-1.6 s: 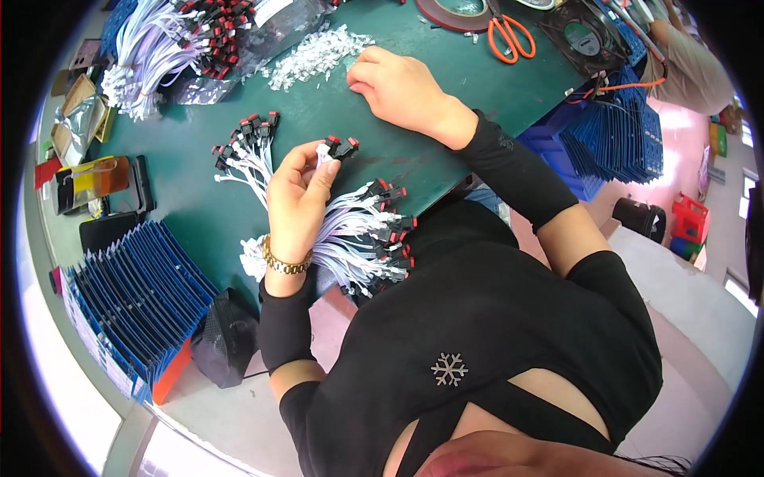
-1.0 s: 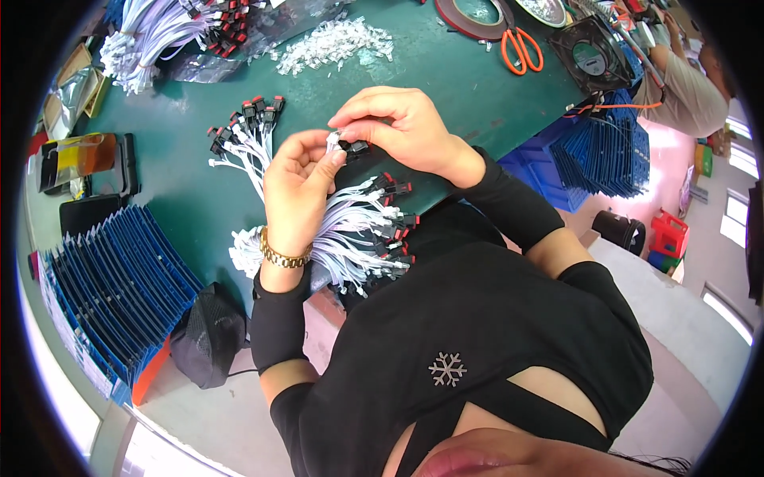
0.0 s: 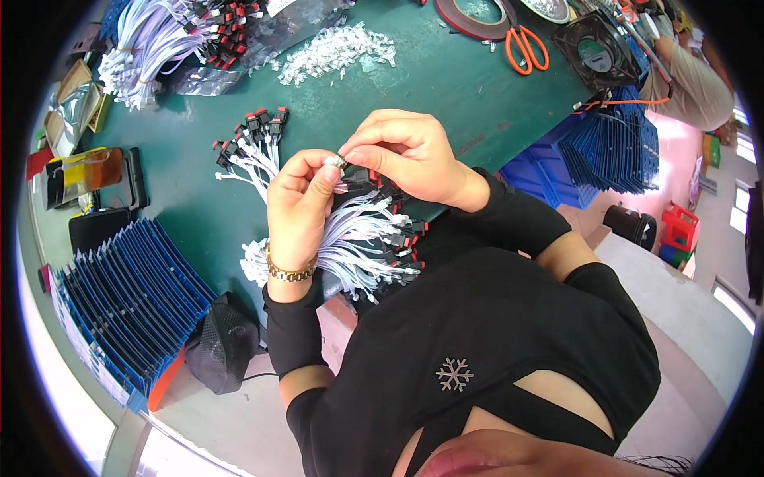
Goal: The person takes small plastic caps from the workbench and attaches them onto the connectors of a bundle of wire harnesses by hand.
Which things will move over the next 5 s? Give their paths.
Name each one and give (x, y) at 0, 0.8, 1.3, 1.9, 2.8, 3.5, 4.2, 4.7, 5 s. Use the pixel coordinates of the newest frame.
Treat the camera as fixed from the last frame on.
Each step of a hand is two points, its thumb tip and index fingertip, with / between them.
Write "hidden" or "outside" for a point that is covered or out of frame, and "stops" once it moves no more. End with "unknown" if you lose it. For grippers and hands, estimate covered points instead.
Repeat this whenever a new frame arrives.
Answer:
left hand: (334, 167)/(338, 163) (331, 168)/(331, 164) (329, 170)/(329, 165) (333, 174)/(334, 167) (328, 169)/(332, 165) (337, 167)/(332, 153) (338, 171)/(329, 172) (331, 175)/(322, 175) (330, 176)/(321, 177)
right hand: (352, 156)/(345, 152) (343, 148)/(348, 156) (341, 149)/(341, 154) (340, 155)/(341, 155) (335, 165)/(348, 164) (392, 55)/(391, 47) (342, 157)/(343, 154) (339, 154)/(338, 151) (335, 156)/(336, 153)

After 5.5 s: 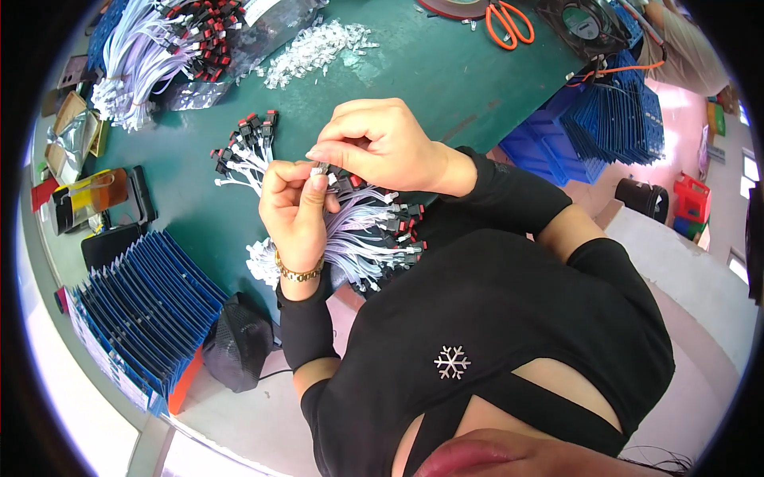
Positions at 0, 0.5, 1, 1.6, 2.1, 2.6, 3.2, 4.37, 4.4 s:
small bunch of white wire harnesses with red-black switches: (328, 182) (329, 185) (332, 183) (337, 182) (338, 185) (337, 180) (315, 163) (313, 179) (313, 179)
left hand: (322, 174)/(311, 176) (323, 176)/(310, 178) (325, 175)/(313, 177) (328, 172)/(318, 175) (330, 170)/(321, 175) (329, 165)/(322, 172) (302, 155)/(321, 163) (308, 179)/(311, 171) (307, 179)/(311, 172)
right hand: (321, 153)/(322, 150) (321, 158)/(323, 153) (322, 156)/(322, 152) (322, 158)/(326, 153) (326, 158)/(331, 156) (327, 158)/(331, 154) (383, 45)/(379, 36) (317, 158)/(314, 160) (317, 158)/(313, 160)

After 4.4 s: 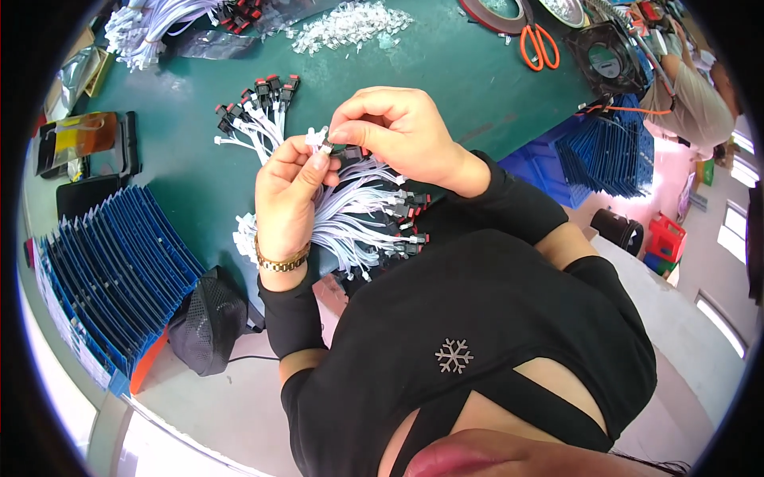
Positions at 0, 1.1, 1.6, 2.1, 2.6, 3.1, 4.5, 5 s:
small bunch of white wire harnesses with red-black switches: (327, 154) (315, 153) (312, 156) (313, 166) (329, 178) (355, 173) hidden hidden
second small bunch of white wire harnesses with red-black switches: hidden hidden hidden hidden hidden hidden (290, 126) (314, 126)
small clear plastic cap: (330, 140) (317, 146) (313, 148) (310, 161) hidden hidden hidden hidden
small clear plastic cap: hidden hidden (377, 93) (377, 93) (377, 93) (377, 93) (377, 93) (357, 103)
left hand: (322, 153)/(325, 146) (314, 155)/(310, 154) (314, 157)/(305, 161) (317, 159)/(310, 164) (328, 165)/(315, 172) (350, 183)/(353, 157) (289, 121)/(303, 118) (334, 128)/(328, 123)
right hand: (340, 132)/(334, 133) (323, 138)/(320, 137) (320, 145)/(320, 142) (324, 157)/(325, 154) (330, 164)/(331, 163) (352, 130)/(336, 117) (382, 196)/(365, 188) (377, 101)/(371, 90)

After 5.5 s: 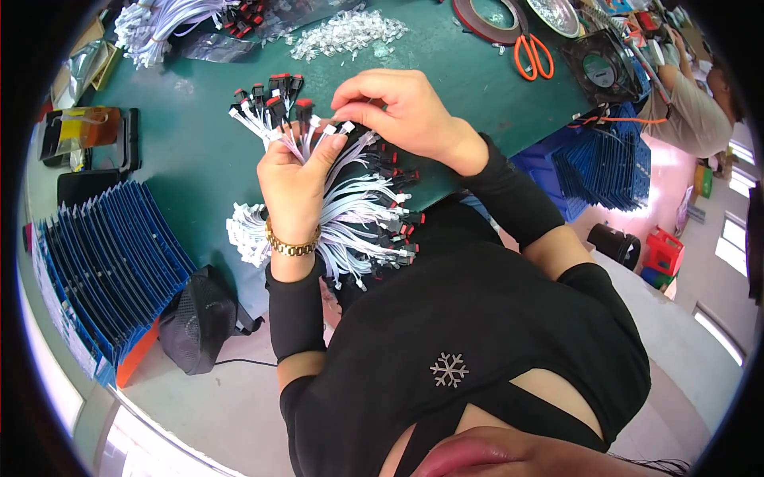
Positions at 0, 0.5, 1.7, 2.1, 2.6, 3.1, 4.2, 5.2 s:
second small bunch of white wire harnesses with red-black switches: (310, 140) (307, 147) (302, 147) (305, 150) (302, 153) (303, 155) (319, 146) (307, 153)
small clear plastic cap: (333, 118) (341, 113) (342, 117) (339, 131) (339, 134) (337, 136) hidden hidden
left hand: (340, 137)/(329, 129) (340, 142)/(336, 132) (331, 140)/(328, 137) (330, 143)/(327, 142) (329, 144)/(328, 144) (330, 146)/(329, 146) (334, 141)/(340, 136) (322, 143)/(328, 140)
right hand: (345, 109)/(340, 101) (350, 112)/(343, 108) (350, 118)/(353, 117) (348, 124)/(349, 120) (345, 126)/(343, 126) (347, 128)/(345, 128) (380, 67)/(379, 60) (336, 114)/(332, 116)

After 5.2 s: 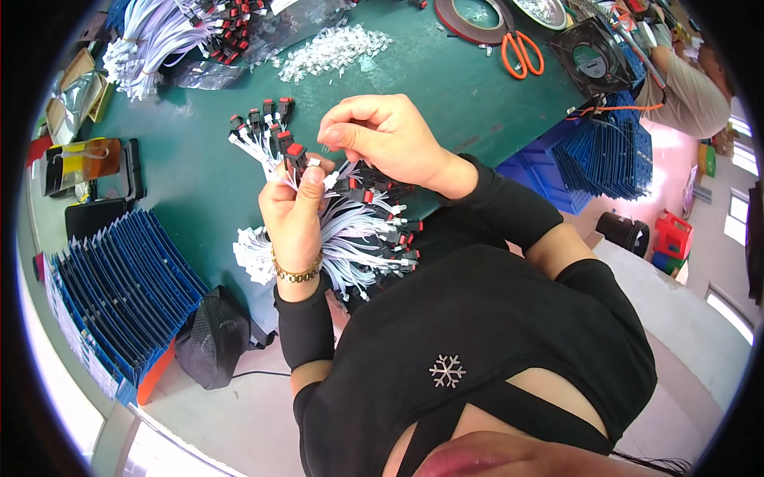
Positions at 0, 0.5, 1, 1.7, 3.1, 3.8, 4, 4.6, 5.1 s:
small clear plastic cap: (325, 145) (315, 161) (316, 162) (315, 167) hidden hidden hidden hidden hidden
small clear plastic cap: hidden hidden hidden hidden (369, 50) (329, 141) (326, 156) (314, 158) (313, 161)
right hand: (325, 136)/(321, 138) (321, 150)/(321, 148) (320, 151)/(323, 147) (321, 154)/(324, 149) (383, 53)/(376, 43) (342, 136)/(332, 132) (334, 146)/(327, 147) (319, 151)/(322, 149) (321, 154)/(321, 149)

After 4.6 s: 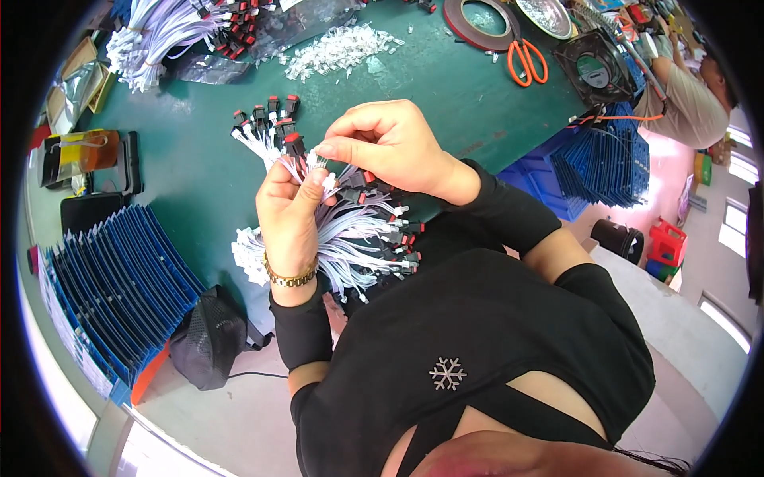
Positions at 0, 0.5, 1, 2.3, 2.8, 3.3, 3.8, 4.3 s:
second small bunch of white wire harnesses with red-black switches: (306, 172) (305, 172) (310, 176) (349, 163) (348, 165) (344, 164) stops
small clear plastic cap: hidden hidden hidden (339, 68) (346, 115) (350, 152) (344, 155) (342, 158)
left hand: (321, 169)/(315, 163) (321, 171)/(314, 160) (328, 175)/(323, 167) (356, 169)/(352, 159) (341, 165)/(341, 157) (350, 167)/(347, 158) (347, 172)/(340, 157) (347, 172)/(340, 158)
right hand: (326, 152)/(328, 150) (327, 154)/(327, 150) (329, 164)/(329, 158) (355, 72)/(350, 65) (358, 116)/(347, 111) (356, 145)/(353, 144) (350, 149)/(354, 145) (349, 146)/(350, 144)

